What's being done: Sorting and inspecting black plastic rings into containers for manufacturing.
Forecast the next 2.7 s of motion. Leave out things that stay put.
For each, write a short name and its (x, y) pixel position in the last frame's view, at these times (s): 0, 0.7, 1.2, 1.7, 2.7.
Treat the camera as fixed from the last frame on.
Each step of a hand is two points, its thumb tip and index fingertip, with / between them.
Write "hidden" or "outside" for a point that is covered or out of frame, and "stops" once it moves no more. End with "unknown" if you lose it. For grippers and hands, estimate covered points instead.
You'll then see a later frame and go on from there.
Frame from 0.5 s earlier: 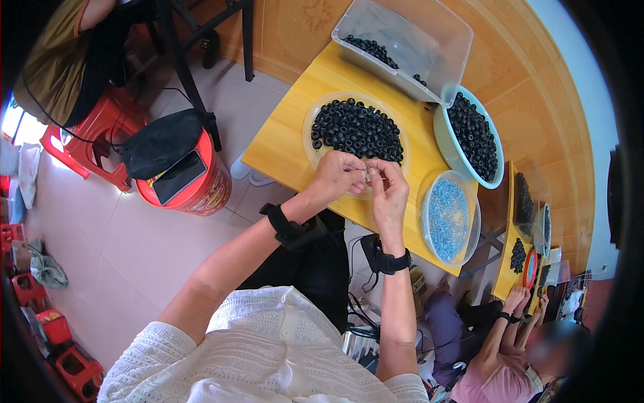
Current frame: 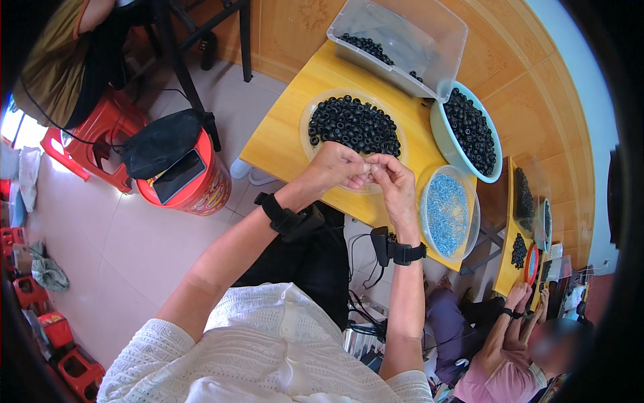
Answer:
small translucent blue plastic piece: (369, 167) (367, 164) (368, 162) (365, 167) (332, 218)
left hand: (368, 164)/(367, 169) (368, 156)/(364, 166) (366, 155)/(363, 166) (361, 159)/(355, 176) (329, 212)/(334, 216)
right hand: (372, 168)/(368, 161) (370, 166)/(369, 163) (367, 167)/(366, 163) (366, 171)/(365, 167) (332, 222)/(337, 216)

